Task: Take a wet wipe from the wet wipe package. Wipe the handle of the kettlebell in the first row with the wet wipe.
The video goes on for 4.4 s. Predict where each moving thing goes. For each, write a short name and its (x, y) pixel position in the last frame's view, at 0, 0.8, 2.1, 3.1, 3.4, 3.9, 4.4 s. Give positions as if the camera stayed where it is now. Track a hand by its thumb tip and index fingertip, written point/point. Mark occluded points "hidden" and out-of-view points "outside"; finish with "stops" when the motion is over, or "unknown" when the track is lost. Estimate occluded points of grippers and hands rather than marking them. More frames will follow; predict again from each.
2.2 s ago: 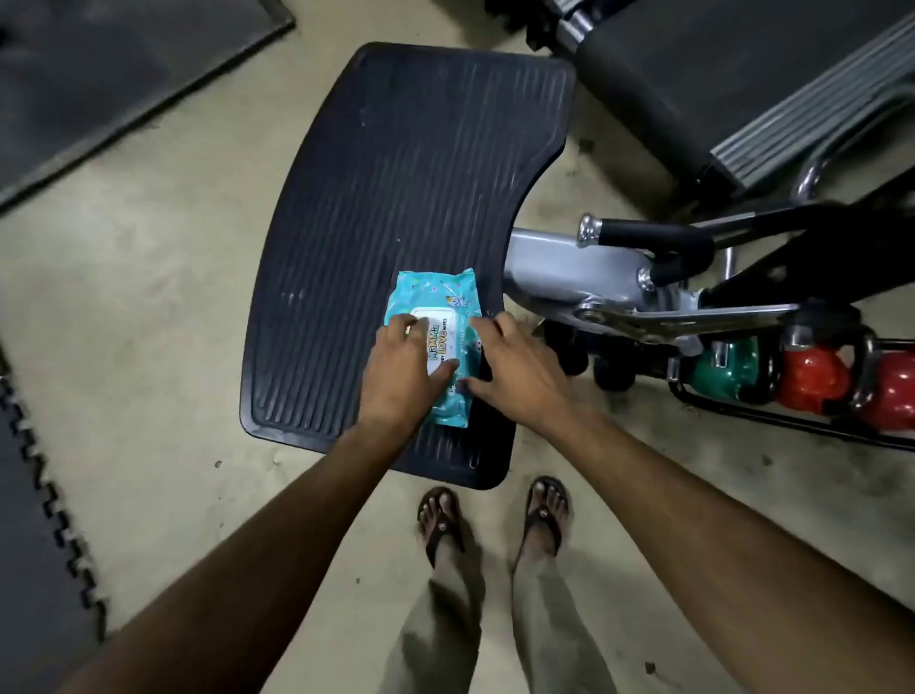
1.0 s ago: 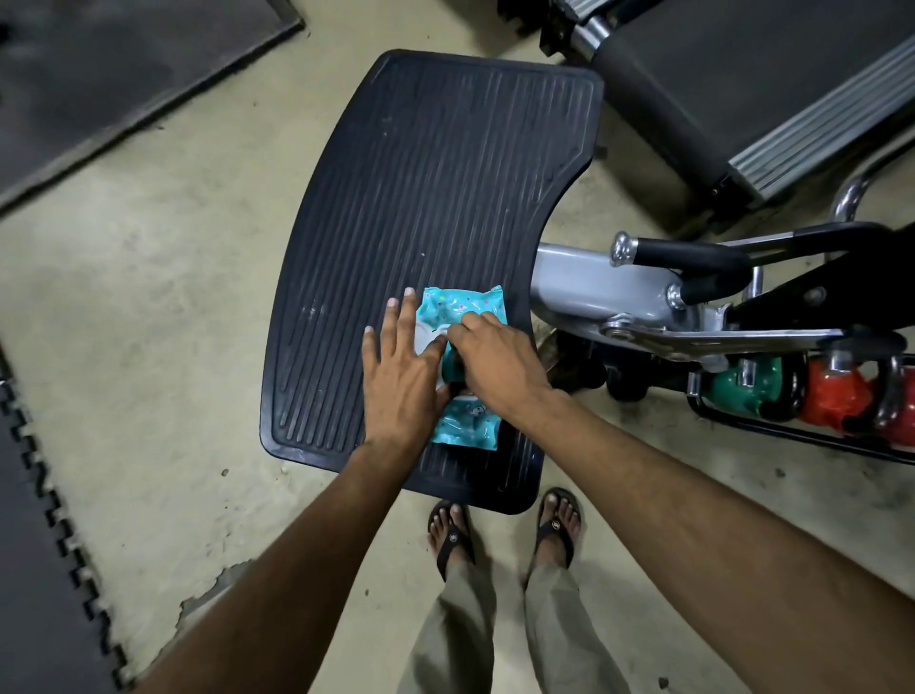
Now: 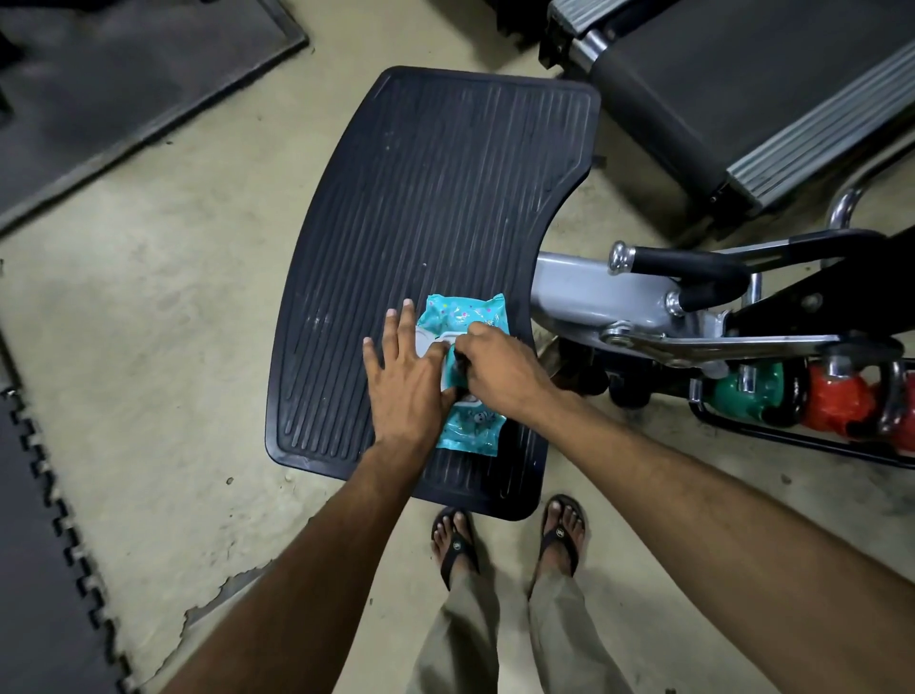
white wet wipe: hidden (523, 332) hidden outside outside outside outside
right hand: (472, 360)/(459, 355) (586, 306)/(604, 322) unknown

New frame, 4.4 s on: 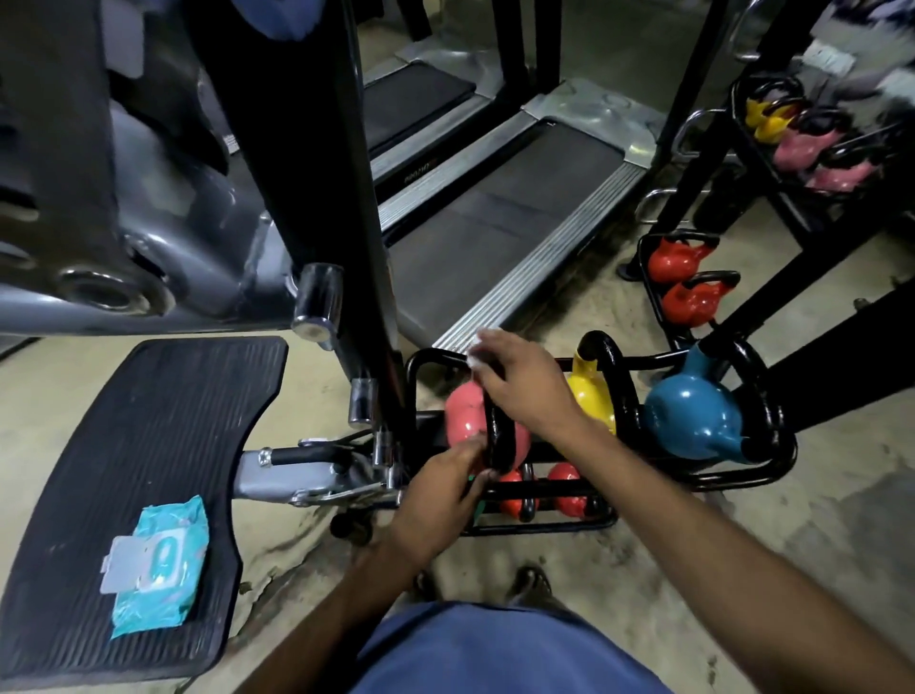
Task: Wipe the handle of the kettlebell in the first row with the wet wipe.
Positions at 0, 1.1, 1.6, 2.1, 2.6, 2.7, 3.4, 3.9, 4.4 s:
white wet wipe: (476, 361) (490, 367) (504, 355) (511, 387) (491, 374) (480, 370) (476, 386) (484, 380) (484, 401)
right hand: (477, 358)/(472, 352) (497, 376)/(490, 364) (504, 356)/(495, 360) (516, 405)/(498, 414) (491, 384)/(486, 373) (477, 396)/(475, 380) (497, 386)/(486, 382) (482, 418)/(481, 408) (501, 391)/(492, 398)

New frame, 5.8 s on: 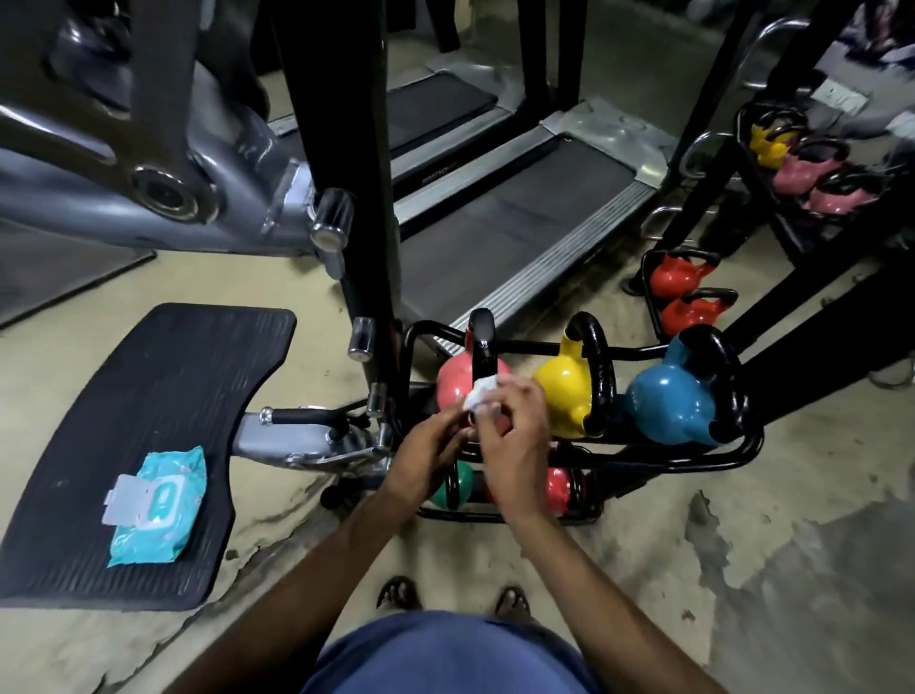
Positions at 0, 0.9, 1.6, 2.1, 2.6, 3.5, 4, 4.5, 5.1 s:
white wet wipe: (482, 393) (502, 380) (452, 406) (499, 417) (494, 347) (474, 299) (469, 370) (500, 389) (608, 326)
left hand: (467, 424)/(484, 413) (463, 431)/(473, 404) (455, 441)/(464, 429) (468, 439)/(473, 399) (470, 437)/(472, 399) (474, 412)/(478, 378) (474, 438)/(482, 406) (481, 445)/(475, 399) (600, 399)/(583, 349)
right hand: (486, 405)/(486, 401) (506, 388)/(487, 385) (476, 408)/(465, 394) (509, 422)/(504, 404) (499, 356)/(487, 348) (477, 300)/(488, 300) (482, 371)/(471, 358) (503, 396)/(483, 388) (617, 316)/(605, 310)

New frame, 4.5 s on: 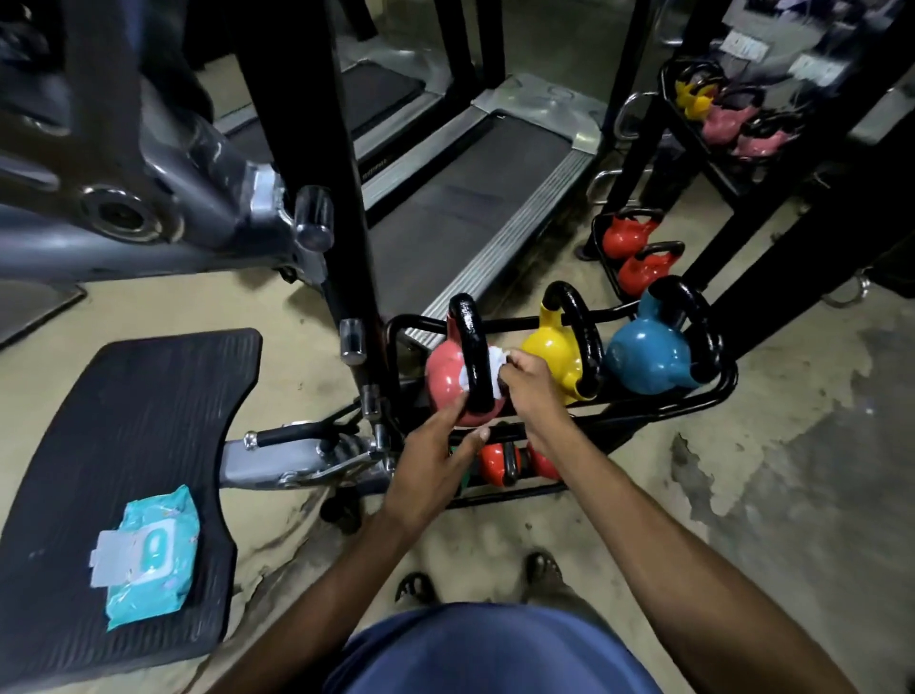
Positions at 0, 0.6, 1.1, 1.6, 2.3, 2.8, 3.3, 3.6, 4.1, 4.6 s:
white wet wipe: (493, 369) (587, 290) (573, 285) (562, 281) (537, 297) (540, 286) (563, 301) (564, 303) stops
left hand: (487, 427)/(472, 383) (593, 361)/(568, 316) (597, 378)/(600, 311) (584, 381)/(595, 311) (601, 389)/(577, 341) (602, 389)/(590, 364) (605, 386)/(590, 361) (606, 387)/(572, 362) (596, 389)/(580, 363) (596, 390)/(569, 357)
right hand: (497, 376)/(476, 371) (595, 279)/(582, 275) (541, 297)/(539, 291) (567, 287)/(566, 293) (542, 289)/(547, 287) (545, 280)/(557, 278) (570, 305)/(563, 297) (560, 288)/(550, 287) (573, 314)/(555, 309) (552, 304)/(545, 302)

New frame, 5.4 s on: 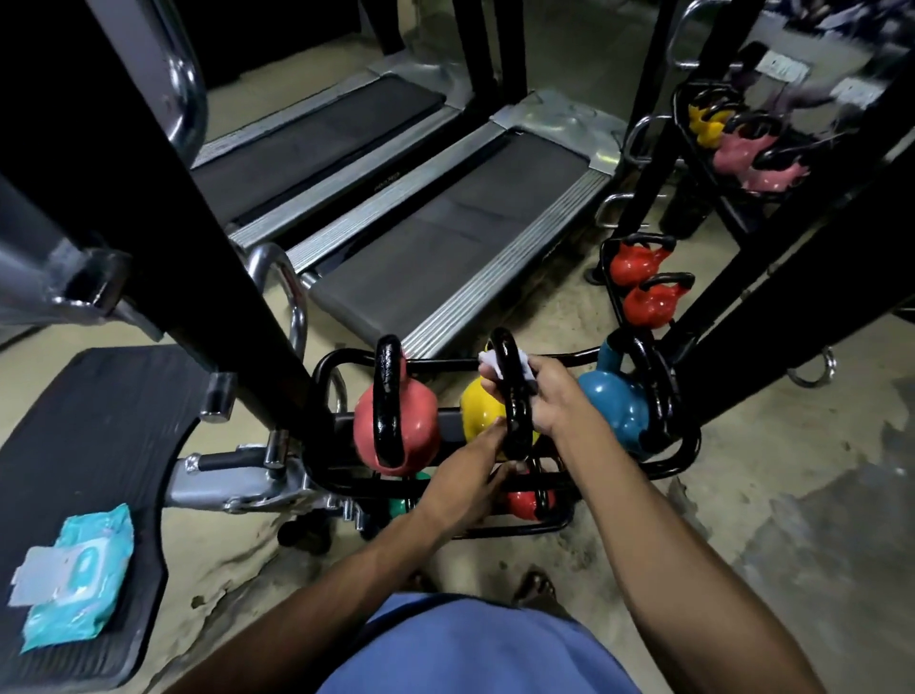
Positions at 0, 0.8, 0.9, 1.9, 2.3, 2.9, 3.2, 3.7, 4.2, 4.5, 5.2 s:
white wet wipe: (500, 365) (512, 385) (525, 386) (523, 393) (522, 396) (509, 393) (516, 396) (526, 403) (517, 416) (488, 431) (527, 425)
right hand: (511, 361)/(488, 360) (517, 402)/(510, 371) (522, 391)/(517, 374) unknown

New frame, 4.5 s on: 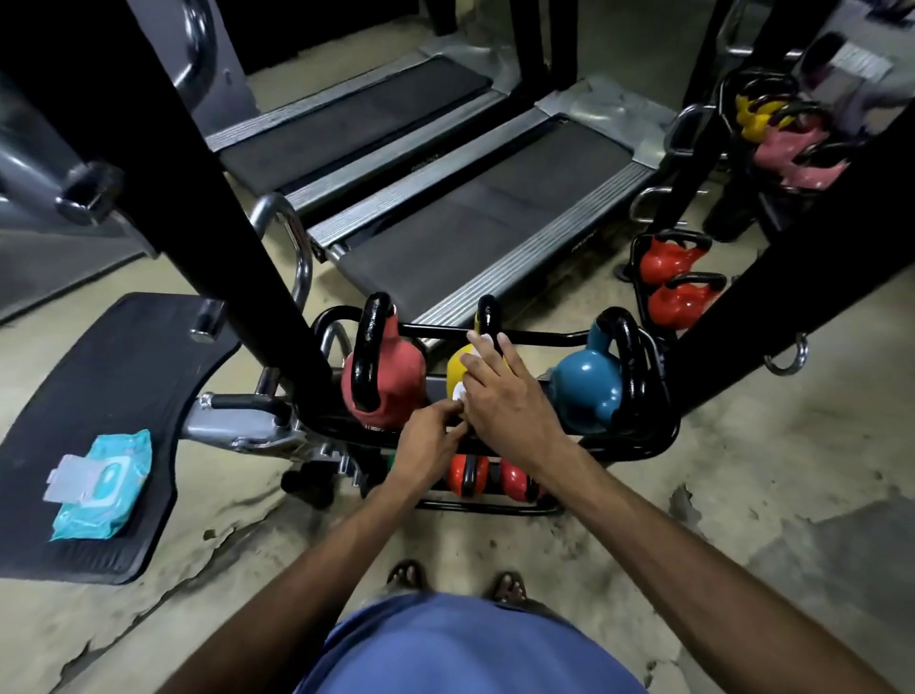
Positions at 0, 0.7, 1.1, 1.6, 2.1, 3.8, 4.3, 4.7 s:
white wet wipe: (460, 389) (496, 387) (461, 414) (481, 424) (496, 395) hidden (613, 345) (607, 305)
left hand: (473, 421)/(478, 423) (475, 424)/(483, 390) (464, 427)/(480, 392) (468, 421)/(483, 387) (474, 421)/(477, 417) (462, 405)/(462, 384) (563, 400)/(566, 363) (650, 402)/(621, 361)
right hand: (473, 390)/(471, 377) (504, 393)/(500, 386) (471, 406)/(470, 397) (496, 422)/(487, 427) (506, 386)/(484, 367) (472, 416)/(476, 413) (623, 336)/(616, 326) (610, 300)/(622, 295)

